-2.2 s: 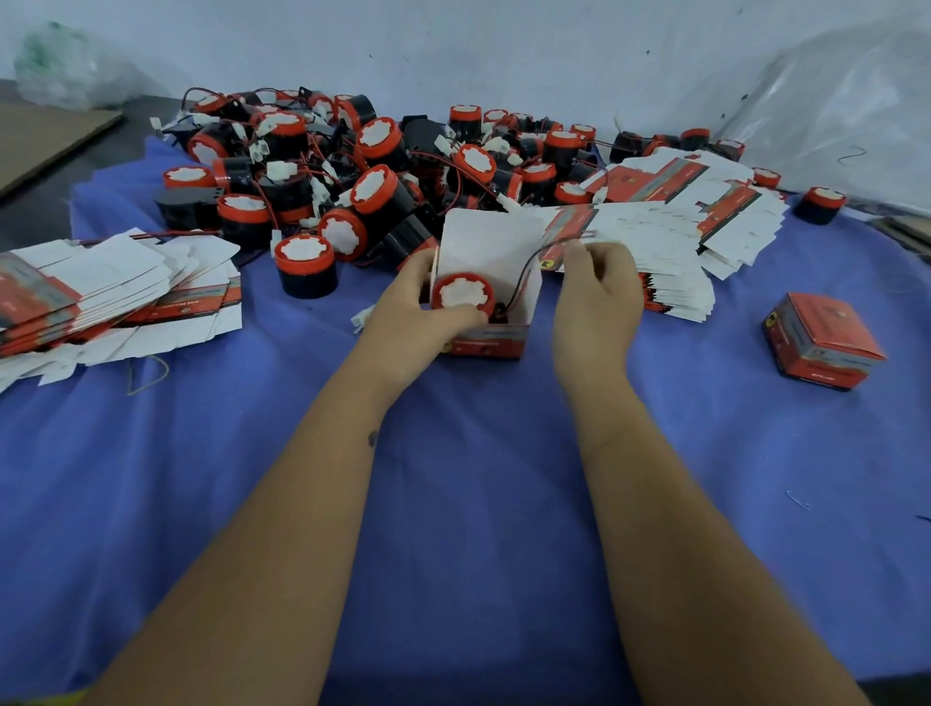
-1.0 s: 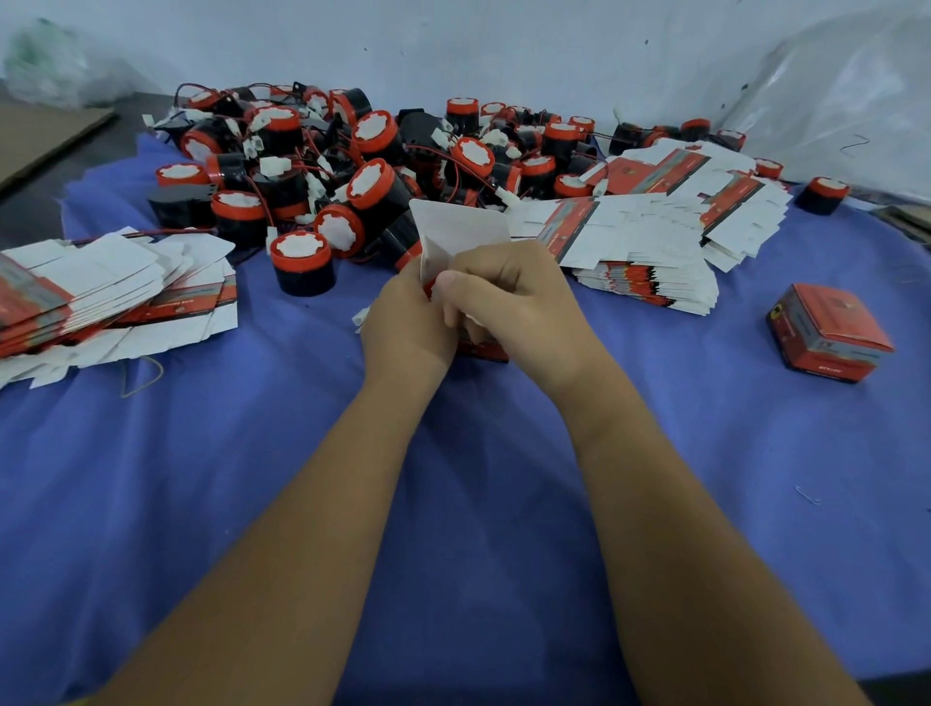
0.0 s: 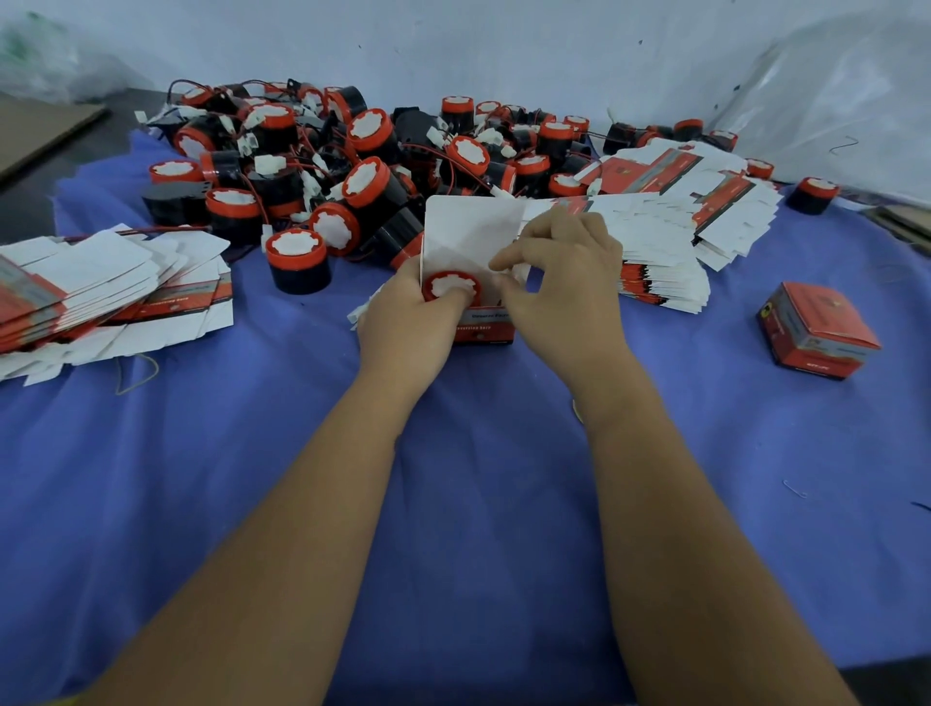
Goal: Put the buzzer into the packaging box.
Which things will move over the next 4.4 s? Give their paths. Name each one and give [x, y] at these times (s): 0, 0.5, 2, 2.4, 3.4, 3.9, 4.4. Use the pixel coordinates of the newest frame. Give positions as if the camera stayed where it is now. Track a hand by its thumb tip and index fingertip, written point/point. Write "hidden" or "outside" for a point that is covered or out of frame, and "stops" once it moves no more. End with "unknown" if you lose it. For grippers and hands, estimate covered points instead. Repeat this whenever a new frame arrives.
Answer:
red and white packaging box: [474, 296] [469, 301] [468, 308] [474, 304] [473, 303] [502, 304] [792, 321]
left hand: [470, 280]/[460, 257] [452, 256]/[467, 259] [450, 283]/[459, 261] [443, 291]/[454, 263] [449, 312]/[454, 282] [462, 313]/[487, 291] [494, 343]/[511, 335]
right hand: [499, 272]/[495, 263] [490, 282]/[465, 270] [490, 282]/[479, 271] [494, 289]/[502, 267] [509, 305]/[506, 302] [483, 323]/[503, 284] [772, 325]/[835, 320]

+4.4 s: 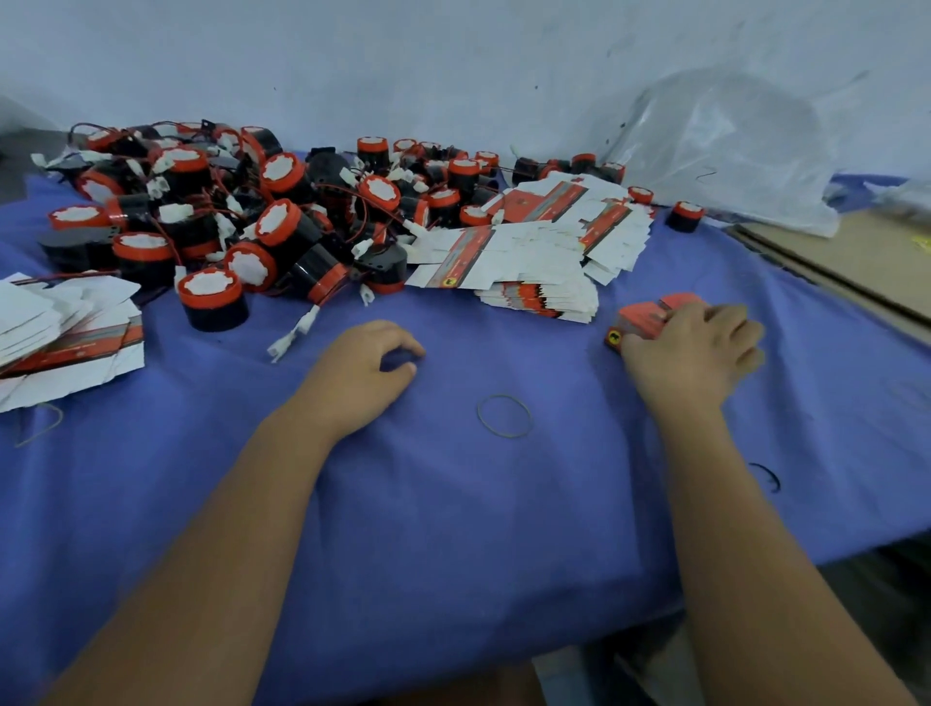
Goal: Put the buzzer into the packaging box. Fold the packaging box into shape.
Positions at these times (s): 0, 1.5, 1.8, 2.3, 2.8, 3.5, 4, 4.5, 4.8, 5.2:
red and white packaging box: [643, 326] [655, 342] stops
red and white packaging box: [463, 256] [358, 287] [372, 280] [401, 275] [409, 292] [409, 313] [410, 314] [416, 317] [413, 315] [408, 317]
left hand: [408, 363]/[424, 355] [308, 287]/[283, 254] [311, 243]/[306, 229] [410, 297]/[383, 249] [418, 299]/[374, 241] [370, 290]/[379, 261] [361, 269]/[393, 248] [395, 289]/[388, 228] [374, 296]/[382, 260] [366, 297]/[371, 256]
right hand: [641, 330]/[688, 322] [401, 309]/[395, 297] [420, 281]/[408, 280] [471, 243]/[439, 231] [411, 265]/[426, 252] [406, 291]/[416, 266] [413, 305]/[410, 269] [430, 278]/[423, 272] [442, 261]/[409, 256] [428, 301]/[409, 254]

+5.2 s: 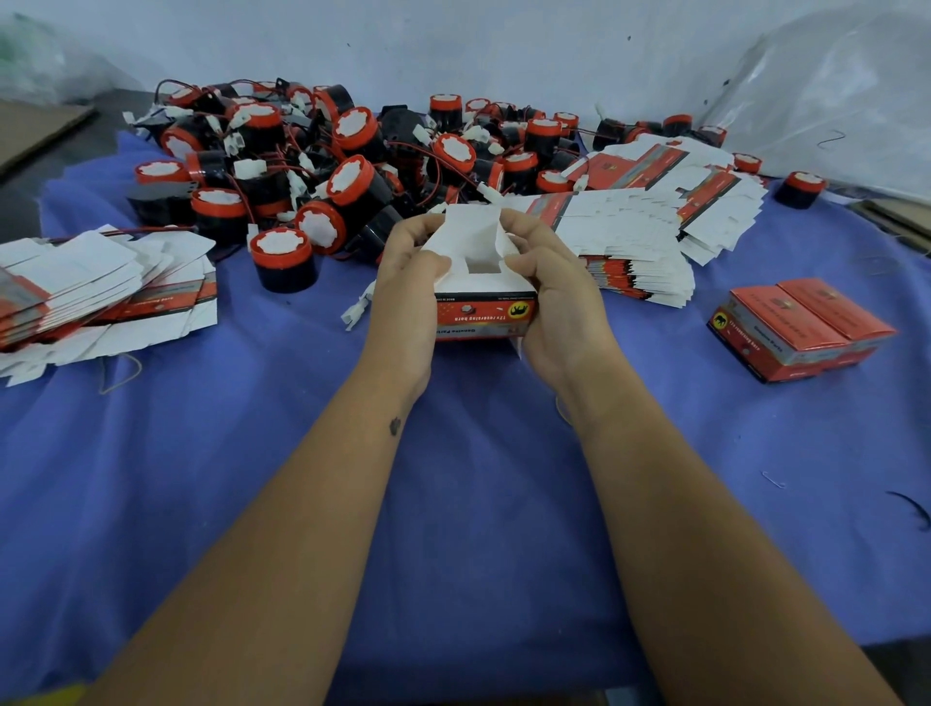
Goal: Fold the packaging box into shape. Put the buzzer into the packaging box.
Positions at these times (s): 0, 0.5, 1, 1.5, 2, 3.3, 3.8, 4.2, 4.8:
red and white packaging box: [482, 288] [480, 296] [477, 293] [468, 251] [482, 254] [362, 229] [419, 222] [431, 254] [445, 260]
red and black buzzer: hidden [458, 226] [458, 226] hidden hidden [451, 236] [619, 201] [483, 242] [442, 276]
left hand: [440, 263]/[450, 216] [437, 261]/[456, 257] [459, 274]/[466, 246] [456, 246]/[448, 192] [480, 256]/[470, 241] [378, 229]/[353, 239] [441, 232]/[393, 218] [465, 284]/[420, 257] [464, 296]/[438, 246]
right hand: [507, 272]/[490, 216] [495, 265]/[493, 257] [497, 287]/[497, 236] [498, 244]/[506, 207] [504, 262]/[519, 213] [428, 257]/[461, 223] [582, 201]/[658, 180] [486, 279]/[472, 206] [469, 278]/[458, 276]

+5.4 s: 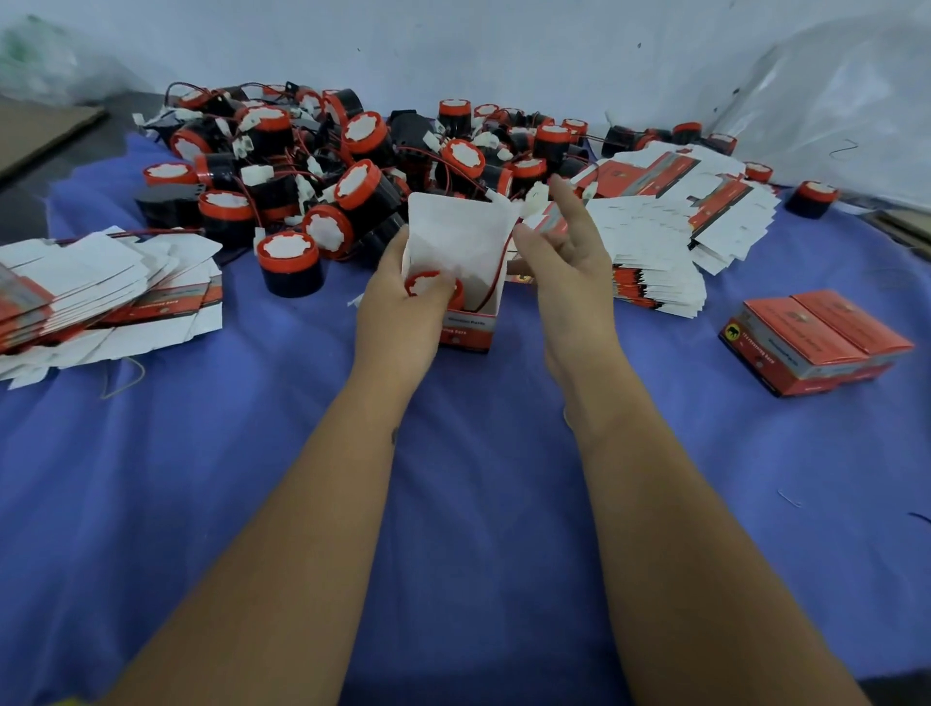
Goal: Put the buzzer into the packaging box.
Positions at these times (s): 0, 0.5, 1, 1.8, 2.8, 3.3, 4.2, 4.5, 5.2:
red and white packaging box: [460, 294] [461, 296] [461, 296] [467, 300] [463, 299] [464, 296] [467, 295] [491, 319] [747, 342]
left hand: [441, 277]/[429, 225] [451, 274]/[446, 240] [447, 275]/[435, 235] [426, 277]/[438, 242] [444, 294]/[465, 264] [430, 280]/[439, 253] [438, 284]/[446, 304] [418, 267]/[449, 269] [435, 276]/[463, 289]
right hand: [518, 233]/[548, 184] [475, 246]/[462, 240] [477, 274]/[479, 253] [491, 283]/[512, 227] [459, 295]/[462, 262] [485, 280]/[479, 258] [510, 298]/[478, 274] [528, 267]/[531, 277] [650, 332]/[636, 310]

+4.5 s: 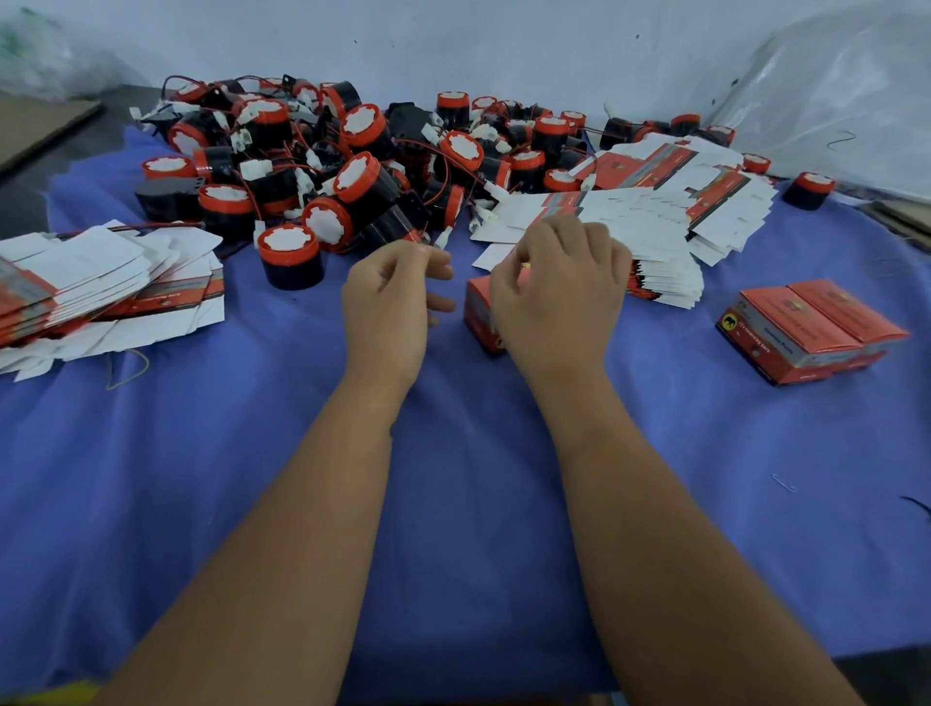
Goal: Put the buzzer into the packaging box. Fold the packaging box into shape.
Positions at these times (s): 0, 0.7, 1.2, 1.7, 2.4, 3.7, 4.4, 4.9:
red and white packaging box: [492, 309] [744, 330] [721, 321] stops
red and white packaging box: [550, 215] [550, 215] [550, 215] [491, 238] [456, 240] [524, 250] [487, 274] [492, 276]
left hand: [418, 258]/[449, 260] [435, 267]/[463, 280] [445, 278]/[472, 286] [443, 252]/[466, 258] [406, 257]/[384, 213] [517, 273]/[495, 205] [452, 245]/[447, 229] [451, 233]/[474, 209]
right hand: [528, 257]/[531, 267] [648, 322]/[635, 301] [572, 297]/[562, 244] [474, 305]/[456, 281] [521, 248]/[517, 274] [591, 237]/[591, 260] [488, 243]/[496, 219] [496, 257]/[494, 221]

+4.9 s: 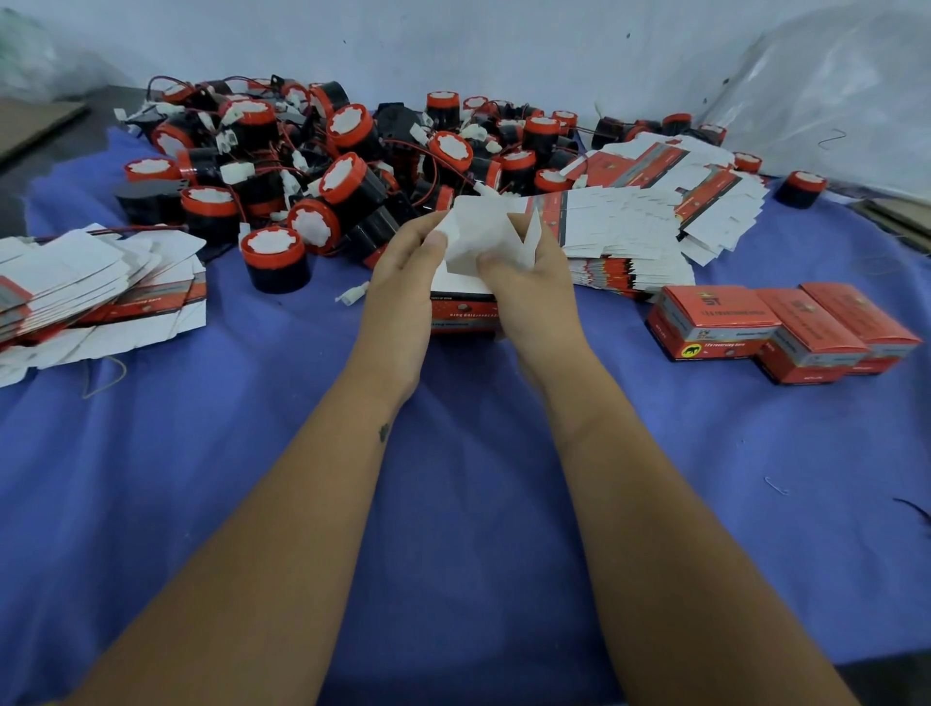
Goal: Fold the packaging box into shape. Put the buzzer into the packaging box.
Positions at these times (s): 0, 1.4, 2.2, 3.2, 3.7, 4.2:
red and white packaging box: [474, 280] [457, 287] [459, 263] [434, 204] [363, 188] [331, 191]
left hand: [437, 235]/[459, 210] [417, 250]/[438, 253] [444, 262]/[430, 190] [438, 234]/[420, 224] [374, 207]/[350, 209] [328, 211]/[324, 210]
right hand: [483, 259]/[481, 222] [476, 258]/[463, 254] [503, 221]/[474, 228] [512, 240]/[526, 194] [406, 302]/[416, 229] [404, 313]/[417, 247]

